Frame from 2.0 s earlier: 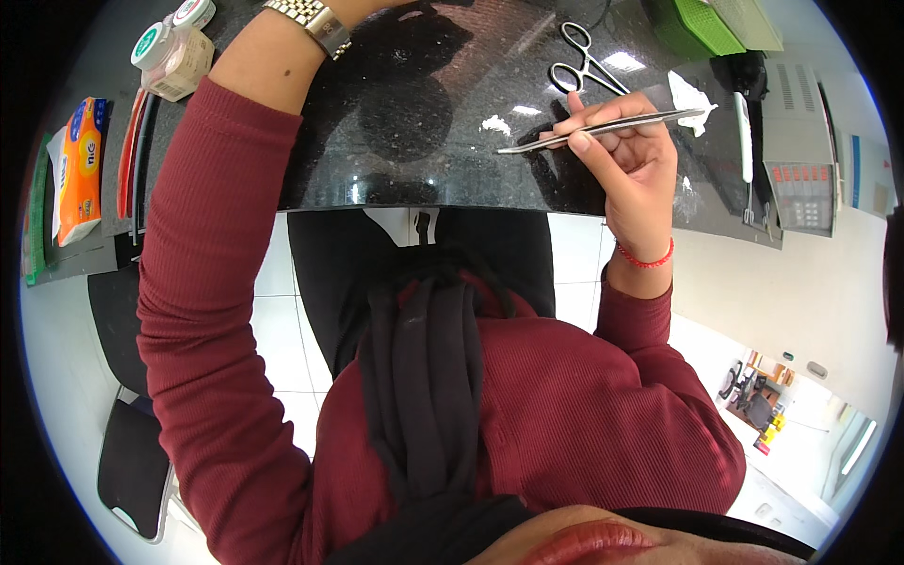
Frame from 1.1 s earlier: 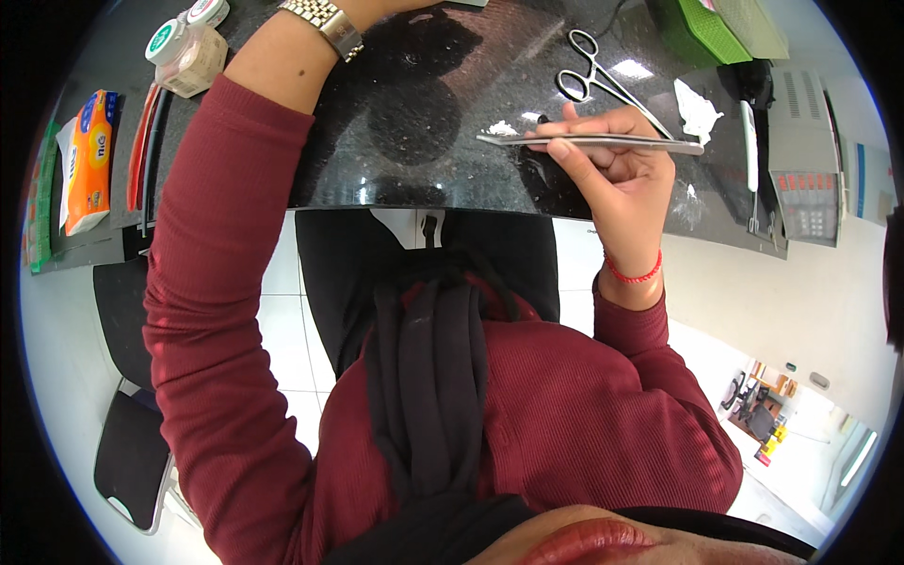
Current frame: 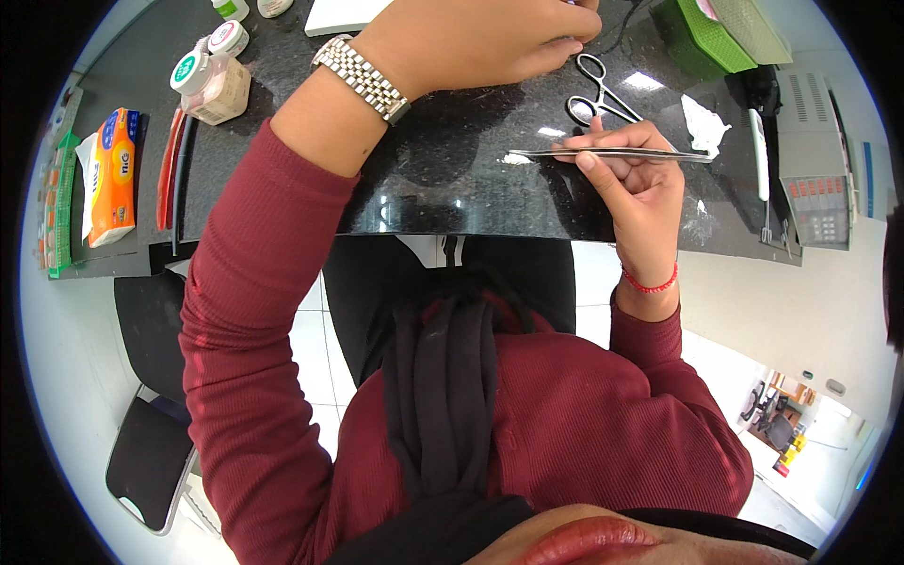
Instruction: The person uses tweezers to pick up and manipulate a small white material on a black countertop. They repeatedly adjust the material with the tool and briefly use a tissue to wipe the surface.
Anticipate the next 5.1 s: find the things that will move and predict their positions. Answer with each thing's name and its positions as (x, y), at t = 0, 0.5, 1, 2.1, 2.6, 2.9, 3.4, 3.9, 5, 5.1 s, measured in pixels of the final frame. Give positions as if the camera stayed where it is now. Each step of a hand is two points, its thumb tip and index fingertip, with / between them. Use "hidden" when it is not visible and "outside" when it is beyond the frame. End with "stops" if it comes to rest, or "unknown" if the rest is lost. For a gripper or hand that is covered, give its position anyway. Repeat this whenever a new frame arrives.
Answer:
metal tweezers: (613, 153) (608, 146) (673, 145) (250, 309) (397, 177) (761, 122) (705, 60) (611, 67) (590, 62) (591, 62)
left hand: (576, 48)/(575, 35) (562, 19)/(556, 12) (526, 5)/outside (748, 44)/(753, 24) (660, 58)/(654, 42) (539, 22)/(554, 11) (541, 28)/(539, 17) (541, 35)/(544, 21) (577, 64)/(597, 44) (575, 60)/(592, 42)
right hand: (583, 158)/(601, 141) (576, 150)/(596, 134) (653, 125)/(643, 119) unknown

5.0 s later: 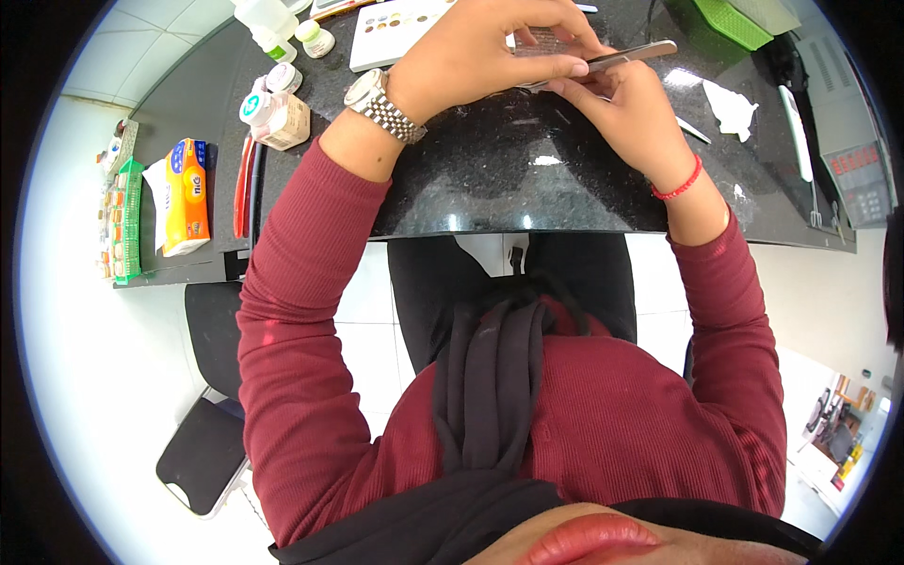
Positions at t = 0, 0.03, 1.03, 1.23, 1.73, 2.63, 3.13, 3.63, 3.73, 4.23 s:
metal tweezers: (599, 64) (599, 63) (534, 48) (528, 47) (542, 55) (550, 83) (549, 88) (520, 86) (518, 91) (534, 92)
left hand: (582, 68)/(597, 45) (581, 64)/(593, 45) (533, 23)/(535, 15) (532, 24)/(538, 14) outside outside outside outside outside outside
right hand: (555, 87)/(555, 76) (556, 84)/(554, 74) (505, 76)/(501, 58) (498, 76)/(493, 60) (522, 82)/(517, 73) (543, 104)/(541, 101) (546, 122)/(540, 113) (521, 115)/(515, 107) (518, 120)/(514, 111) (532, 128)/(532, 120)

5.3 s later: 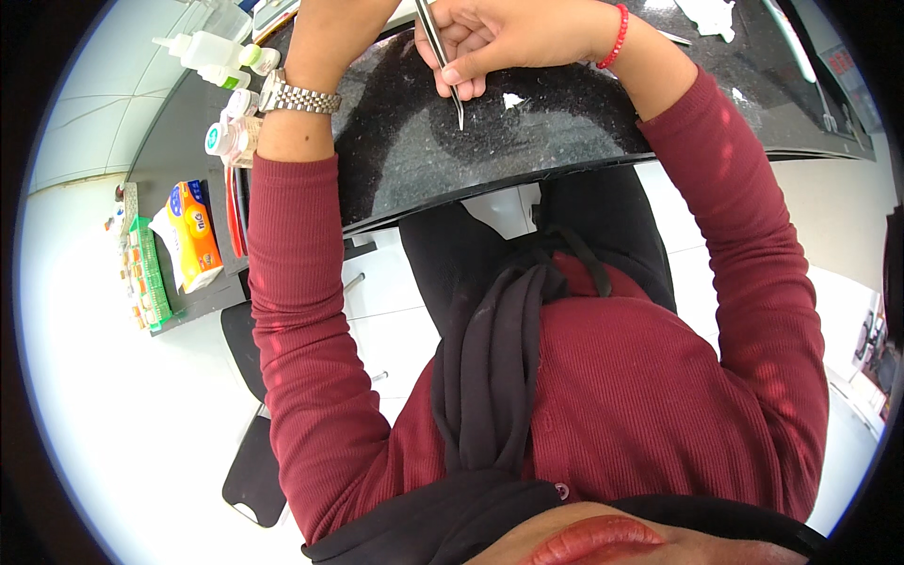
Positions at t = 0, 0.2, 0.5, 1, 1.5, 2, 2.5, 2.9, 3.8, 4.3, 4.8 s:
metal tweezers: (436, 45) (454, 40) (443, 41) (455, 42) (465, 19) outside (578, 14) (580, 26) (600, 40) (604, 66) (603, 70)
right hand: (443, 78)/(445, 71) (458, 77)/(463, 69) (450, 74)/(451, 69) (464, 74)/(462, 66) (461, 21)/(456, 15) (512, 16)/(512, 13) (541, 37)/(548, 28) (546, 56)/(548, 42) (561, 58)/(567, 46) (557, 89)/(561, 79) (560, 90)/(567, 84)

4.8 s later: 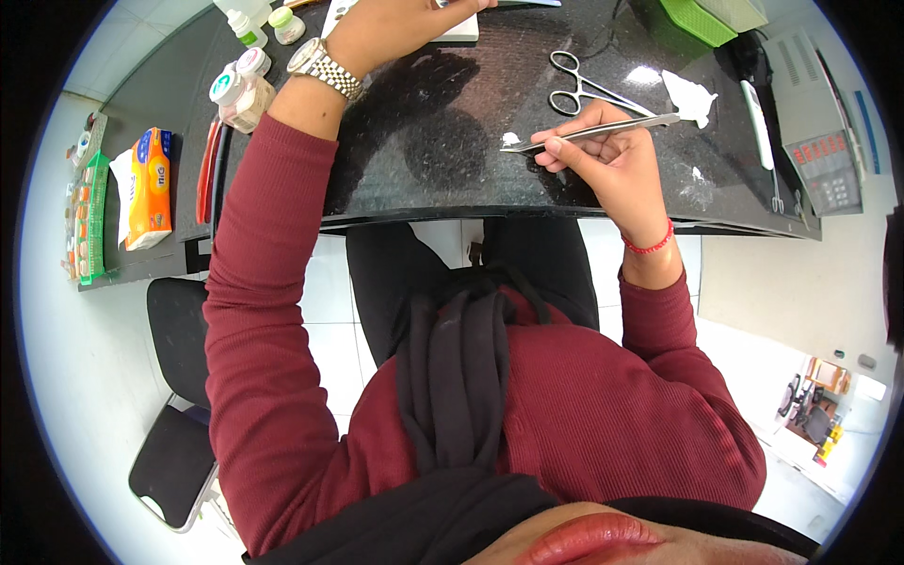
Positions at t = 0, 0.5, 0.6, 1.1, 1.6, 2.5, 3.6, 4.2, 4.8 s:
metal tweezers: (593, 131) (593, 134) (591, 128) (591, 123) (592, 122) (593, 130) (578, 191) (560, 195) (560, 202)
left hand: (482, 1)/outside (487, 2)/outside (487, 2)/outside (489, 3)/outside (488, 4)/(483, 0) (489, 6)/(485, 4) (494, 12)/(487, 9) stops
right hand: (552, 140)/(559, 136) (552, 143)/(564, 139) (552, 135)/(564, 132) (553, 137)/(565, 133) (554, 137)/(563, 131) (561, 139)/(568, 129) (543, 165)/(550, 169) (532, 160)/(539, 167) (518, 173)/(528, 182)

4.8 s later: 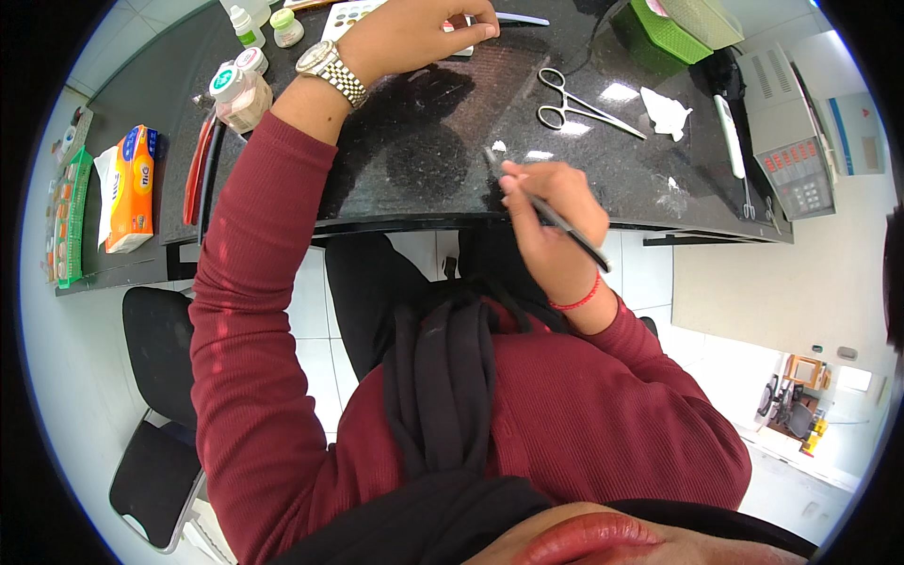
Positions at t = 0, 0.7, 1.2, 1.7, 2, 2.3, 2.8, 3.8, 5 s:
metal tweezers: (547, 210) (535, 207) (545, 196) (579, 131) (579, 131) (578, 130) (581, 138) stops
right hand: (506, 183)/(517, 191) (505, 174)/(511, 181) (508, 171)/(516, 171) (541, 136)/(551, 128) (543, 137)/(553, 129) (544, 136)/(554, 130) (546, 138)/(559, 137) (546, 151)/(555, 147) (547, 146)/(558, 144)

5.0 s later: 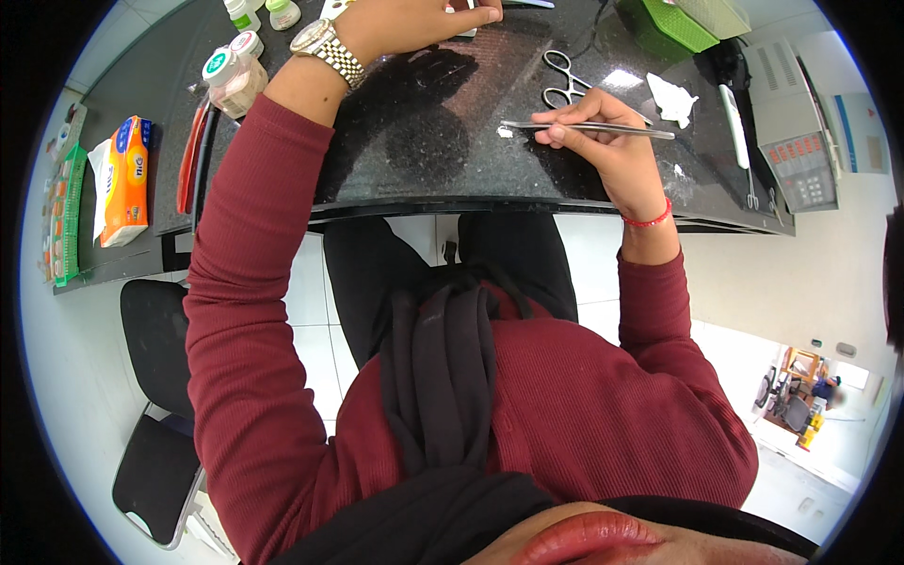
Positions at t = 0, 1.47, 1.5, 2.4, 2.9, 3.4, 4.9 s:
metal tweezers: (589, 127) (585, 133) (585, 133) (565, 191) (563, 188) (574, 179) (579, 169)
right hand: (553, 128)/(564, 126) (547, 138)/(561, 137) (547, 138)/(561, 137) (532, 162)/(544, 165) (528, 159)/(540, 162) (537, 152)/(545, 156) (539, 148)/(543, 151)

